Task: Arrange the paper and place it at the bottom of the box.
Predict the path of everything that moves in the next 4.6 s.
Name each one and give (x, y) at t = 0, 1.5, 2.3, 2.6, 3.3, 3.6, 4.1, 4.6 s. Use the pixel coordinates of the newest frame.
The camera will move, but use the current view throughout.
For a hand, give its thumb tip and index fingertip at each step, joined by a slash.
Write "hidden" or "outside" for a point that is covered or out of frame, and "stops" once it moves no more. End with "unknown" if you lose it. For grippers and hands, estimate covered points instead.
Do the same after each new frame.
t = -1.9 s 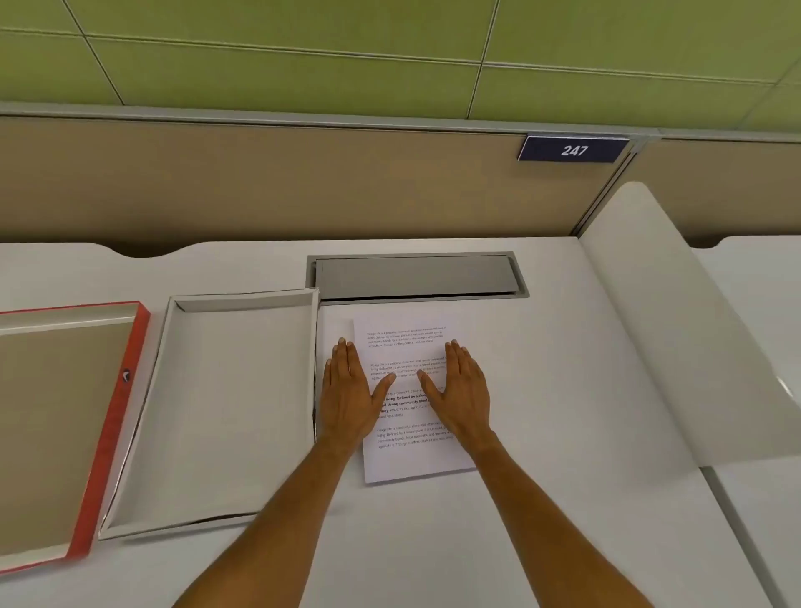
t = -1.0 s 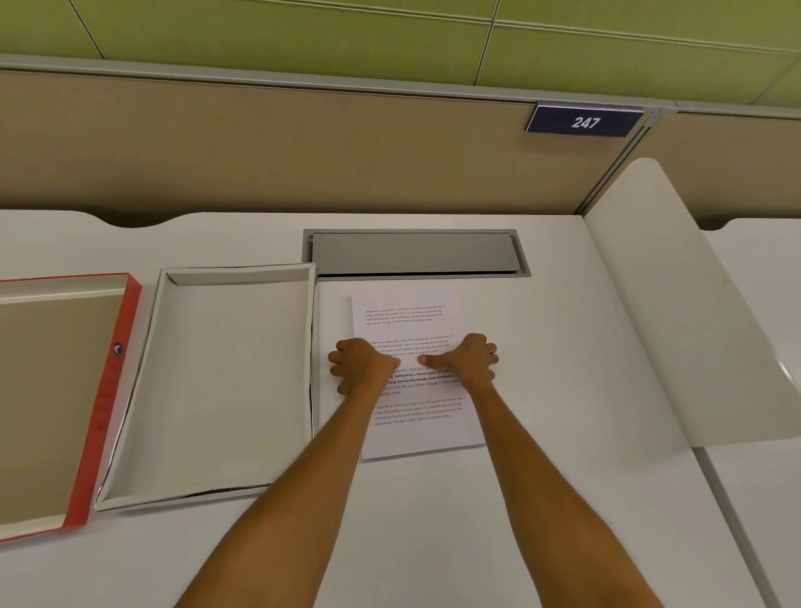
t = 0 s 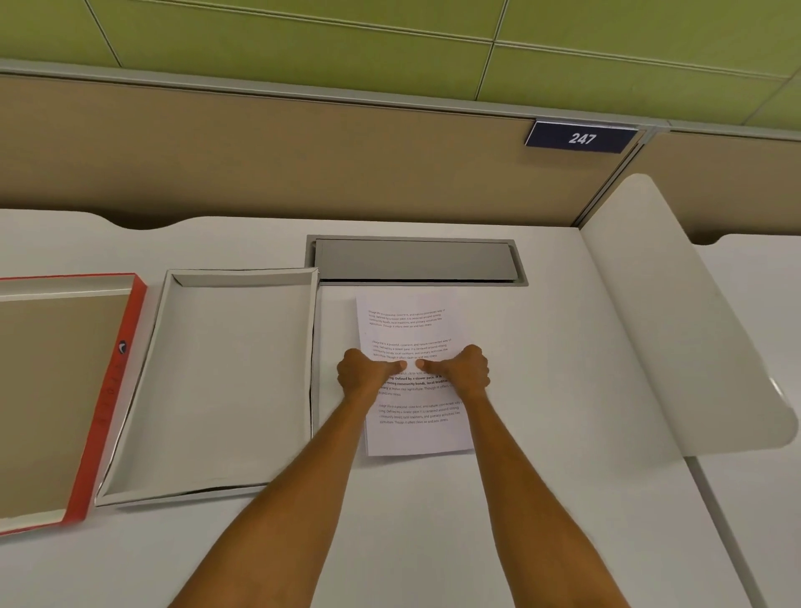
stack of printed white paper: (412, 371) (437, 345) (417, 332) (383, 334) (252, 356) (222, 363) stops
left hand: (405, 363)/(378, 363) (416, 358)/(381, 318) (397, 335)/(369, 315) (360, 329)/(331, 316) (237, 345)/(217, 335) (208, 356)/(192, 346) (195, 356)/(185, 348) (200, 362)/(189, 353)
right hand: (420, 360)/(457, 356) (450, 358)/(485, 326) (437, 325)/(476, 317) (403, 320)/(442, 318) (283, 338)/(328, 335) (253, 348)/(301, 344) (258, 355)/(291, 346) (268, 361)/(283, 357)

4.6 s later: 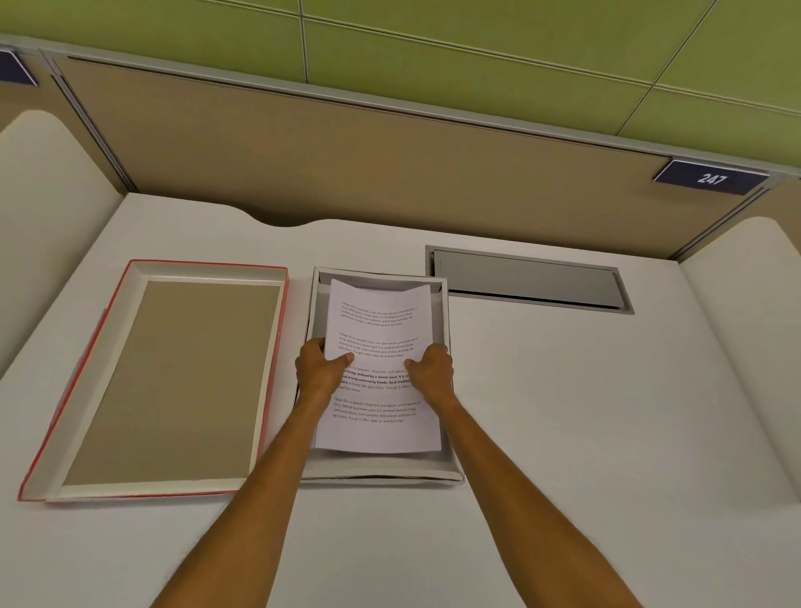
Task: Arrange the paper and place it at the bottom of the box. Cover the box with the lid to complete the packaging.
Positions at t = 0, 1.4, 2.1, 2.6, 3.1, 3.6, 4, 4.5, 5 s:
left hand: (353, 356)/(339, 347) (359, 356)/(329, 347) (356, 355)/(319, 327) (390, 423)/(383, 427) (385, 421)/(380, 423) (384, 421)/(377, 420) (381, 419)/(380, 418) (329, 393)/(329, 387) (145, 348)/(112, 330)
right hand: (410, 362)/(420, 360) (401, 353)/(431, 348) (397, 351)/(433, 338) (374, 317)/(386, 290) (364, 315)/(373, 294) (362, 320)/(372, 294) (360, 319)/(371, 292) (352, 312)/(366, 284) (254, 351)/(280, 342)

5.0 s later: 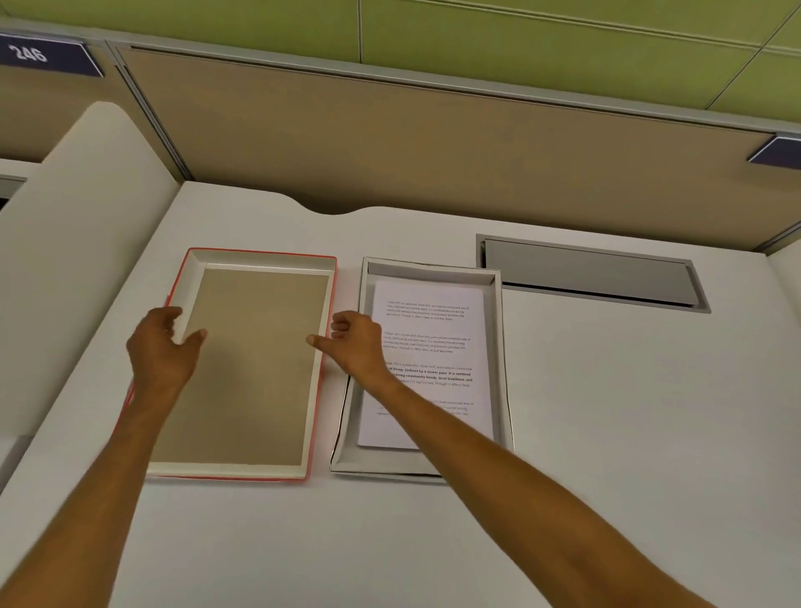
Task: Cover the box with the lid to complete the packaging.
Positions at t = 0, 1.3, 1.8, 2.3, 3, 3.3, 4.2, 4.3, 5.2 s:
red-edged cardboard box lid: (233, 359) (218, 346) (257, 334) (303, 316) (421, 360) (428, 364) stops
left hand: (205, 336)/(175, 318) (181, 309)/(136, 274) (220, 293)/(219, 277) (251, 315)/(286, 344) (344, 331)/(336, 308) (358, 338)/(345, 312) (409, 349)/(384, 308) (409, 350)/(384, 310) (408, 352)/(380, 314)
right hand: (307, 343)/(331, 334) (200, 271)/(218, 305) (233, 276)/(240, 285) (356, 258)/(344, 267) (515, 333)/(518, 316) (517, 351)/(519, 333) (459, 355)/(489, 319) stops

